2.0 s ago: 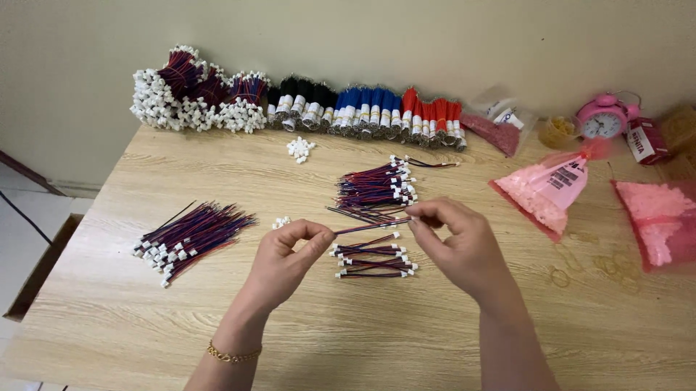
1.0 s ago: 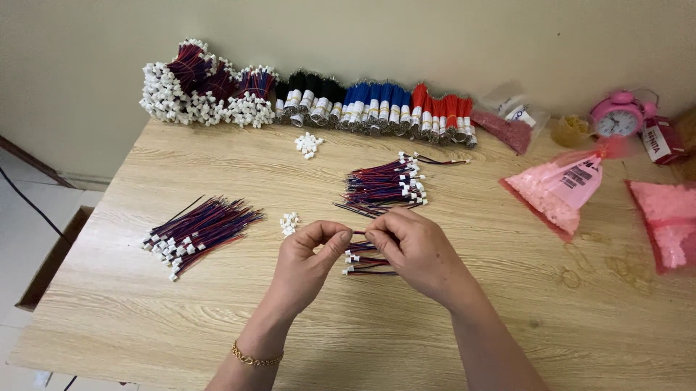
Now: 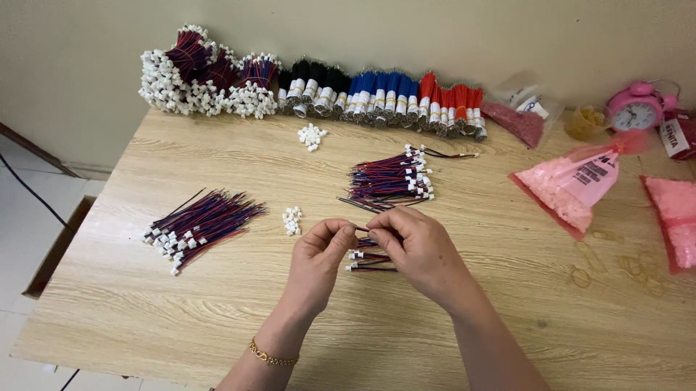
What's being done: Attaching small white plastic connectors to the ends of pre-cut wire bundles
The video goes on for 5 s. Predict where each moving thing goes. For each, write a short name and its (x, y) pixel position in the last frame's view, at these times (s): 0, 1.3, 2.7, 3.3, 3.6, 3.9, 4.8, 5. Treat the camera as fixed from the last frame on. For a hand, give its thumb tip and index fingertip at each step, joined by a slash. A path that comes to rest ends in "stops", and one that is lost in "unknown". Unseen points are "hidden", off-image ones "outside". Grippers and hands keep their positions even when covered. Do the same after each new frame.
red, blue and black wire bundle: (365, 229) (374, 222) (366, 238) (366, 237) (368, 232) (369, 233) (381, 234) (381, 237)
left hand: (351, 226)/(356, 228) (301, 217)/(300, 216) (354, 232)/(358, 238) (347, 226)/(350, 221) (347, 225)/(350, 218) (349, 225)/(353, 217) (353, 241)/(354, 235) (355, 245)/(358, 238)
right hand: (373, 231)/(369, 231) (377, 227)/(375, 229) (367, 241)/(374, 247) (366, 242)/(369, 245) (372, 236)/(377, 243) (376, 236)/(381, 242) (412, 221)/(414, 214) (400, 224)/(405, 215)

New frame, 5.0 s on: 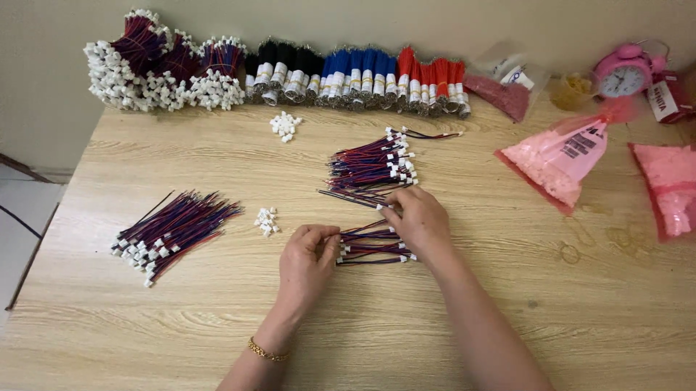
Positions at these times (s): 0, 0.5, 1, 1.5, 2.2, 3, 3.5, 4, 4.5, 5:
red, blue and black wire bundle: (351, 199) (352, 197) (365, 191) (383, 188) (363, 244) (363, 264) (371, 241) (340, 252) (347, 240) (344, 233)
left hand: (337, 239)/(340, 231) (338, 241)/(341, 231) (347, 219)/(346, 196) (349, 223)/(348, 201) (356, 242)/(366, 234) (365, 257)/(375, 252) (323, 245)/(326, 247) (339, 247)/(342, 248) (335, 238)/(340, 235) (331, 234)/(334, 233)
right hand: (384, 212)/(388, 203) (376, 209)/(384, 203) (388, 203)/(391, 195) (405, 181)/(403, 165) (379, 240)/(378, 206) (369, 258)/(368, 222) (407, 235)/(417, 193) (350, 244)/(354, 246) (357, 239)/(360, 244) (353, 234)/(349, 235)

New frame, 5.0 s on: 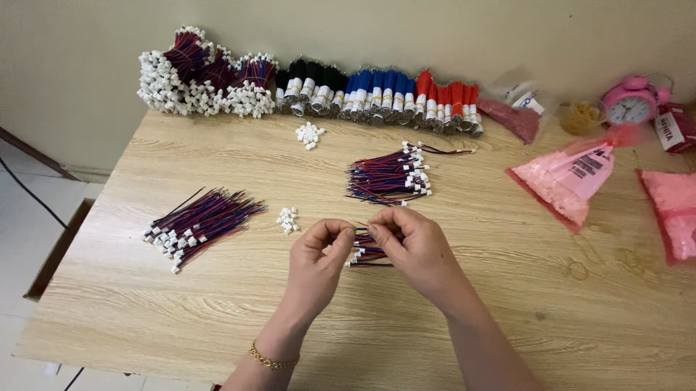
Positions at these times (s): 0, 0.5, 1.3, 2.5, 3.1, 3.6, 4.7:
left hand: (350, 230)/(353, 230) (345, 237)/(346, 231) (301, 216)/(298, 211) (355, 235)/(360, 227) (359, 241)/(360, 226) (347, 233)/(354, 219) (350, 235)/(356, 221)
right hand: (372, 229)/(368, 231) (364, 235)/(364, 238) (369, 226)/(370, 231) (369, 238)/(372, 241) (369, 237)/(374, 242) stops

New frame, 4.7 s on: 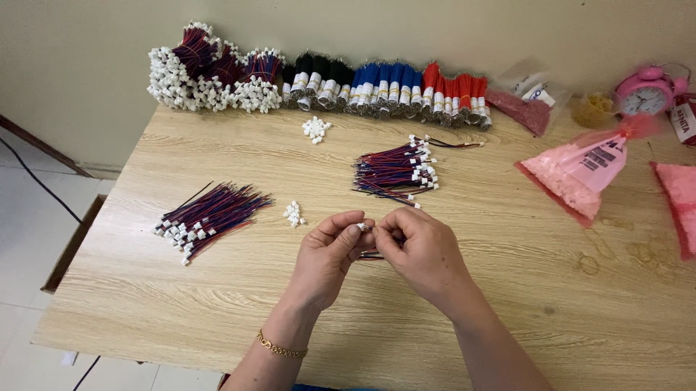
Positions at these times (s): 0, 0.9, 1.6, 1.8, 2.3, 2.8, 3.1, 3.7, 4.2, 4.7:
red, blue and black wire bundle: (373, 228) (373, 229) (369, 226) (367, 223) (370, 223) (374, 224) (375, 222) (389, 224) (392, 220) hidden
red, blue and black wire bundle: (387, 195) (387, 195) (387, 195) (387, 195) (387, 195) (387, 195) (387, 195) (387, 195) (390, 192) (392, 217)
left hand: (355, 228)/(361, 214) (358, 230)/(363, 222) (360, 226)/(365, 219) (354, 219)/(359, 212) (353, 222)/(358, 215) (357, 223)/(361, 216) (360, 224)/(364, 217) (361, 236)/(364, 229) (364, 212)/(366, 192) (374, 222)/(381, 218)
right hand: (379, 231)/(384, 236) (379, 232)/(381, 234) (374, 227)/(375, 231) (368, 228)/(361, 228) (371, 229)/(380, 237) (378, 226)/(386, 233) (381, 223)/(385, 231) (425, 212)/(427, 204) (416, 201)/(421, 198) (414, 220)/(407, 212)

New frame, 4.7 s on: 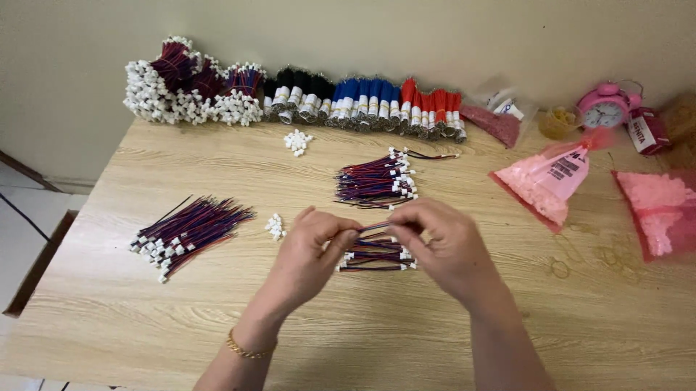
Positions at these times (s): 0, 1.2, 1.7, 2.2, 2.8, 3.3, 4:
red, blue and black wire bundle: (373, 227) (348, 230) (349, 227) (349, 227) (354, 226) (343, 229) (347, 231)
left hand: (356, 233)/(363, 229) (334, 228)/(341, 228) (338, 227)/(340, 225) (339, 225)/(342, 223) (343, 231)/(343, 225) (274, 235)/(273, 221) (318, 231)/(317, 225)
right hand: (394, 230)/(387, 222) (358, 231)/(358, 239) (356, 230)/(357, 235) (352, 232)/(353, 238) (362, 229)/(356, 219) (349, 231)/(350, 233) (347, 238)/(350, 242)

